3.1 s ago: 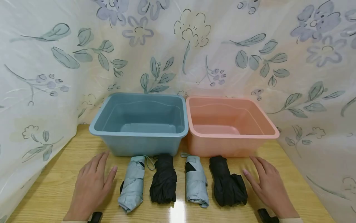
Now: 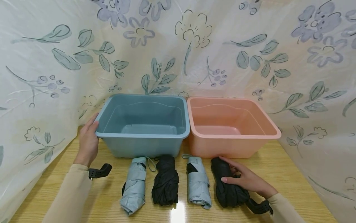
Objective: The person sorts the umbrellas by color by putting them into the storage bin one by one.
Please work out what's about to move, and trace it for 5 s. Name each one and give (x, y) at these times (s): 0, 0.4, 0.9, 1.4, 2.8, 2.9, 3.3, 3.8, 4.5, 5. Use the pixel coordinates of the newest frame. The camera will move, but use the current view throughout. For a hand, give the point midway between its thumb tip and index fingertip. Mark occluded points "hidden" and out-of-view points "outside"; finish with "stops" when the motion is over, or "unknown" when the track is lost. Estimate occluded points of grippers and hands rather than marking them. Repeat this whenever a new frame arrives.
black folded umbrella: (228, 183) (227, 183) (228, 184) (229, 184) (231, 131) (230, 121) (214, 107) (204, 118) (203, 122) (203, 123)
right hand: (223, 168) (221, 169) (222, 169) (222, 171) (227, 119) (226, 109) (210, 93) (197, 106) (193, 113) (193, 115)

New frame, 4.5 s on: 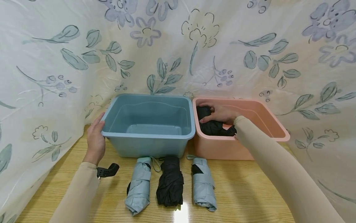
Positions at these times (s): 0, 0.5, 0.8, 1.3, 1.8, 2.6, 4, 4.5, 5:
black folded umbrella: (209, 123) (209, 124) (208, 126) (204, 130) stops
right hand: (198, 113) (198, 116) (198, 118) (198, 117) (199, 113) (207, 111) (201, 170) (197, 174) (194, 174)

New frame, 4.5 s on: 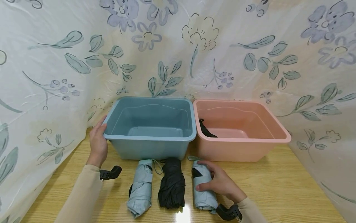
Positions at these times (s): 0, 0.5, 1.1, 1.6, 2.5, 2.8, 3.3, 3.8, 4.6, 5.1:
light blue folded umbrella: (204, 185) (202, 185) (203, 184) (204, 182) (177, 137) (153, 118) (135, 114) (128, 119) (127, 119) (123, 120)
right hand: (198, 175) (195, 176) (196, 174) (198, 171) (169, 123) (146, 104) (134, 101) (127, 106) (128, 107) (122, 110)

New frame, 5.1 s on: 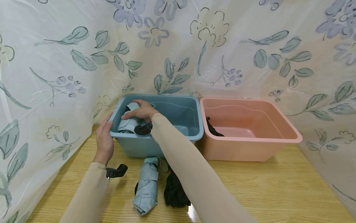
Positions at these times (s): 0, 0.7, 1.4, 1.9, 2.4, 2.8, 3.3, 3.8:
light blue folded umbrella: (130, 120) (126, 120) (136, 128) stops
right hand: (127, 108) (123, 109) (124, 107) (123, 104) (131, 103) (142, 101) (174, 134) (191, 166)

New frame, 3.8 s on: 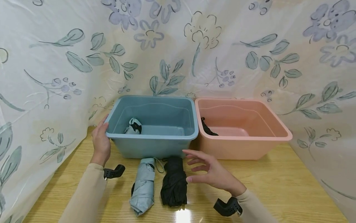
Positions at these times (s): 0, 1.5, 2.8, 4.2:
black folded umbrella: (174, 182) (174, 183) (177, 182) (216, 149)
right hand: (186, 165) (171, 178) (175, 179) (214, 147)

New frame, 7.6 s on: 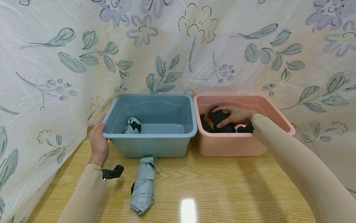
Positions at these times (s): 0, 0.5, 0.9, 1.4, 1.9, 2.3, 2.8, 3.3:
right hand: (216, 120) (216, 120) (216, 120) (217, 120) (216, 113) (216, 108) (205, 128) (166, 170)

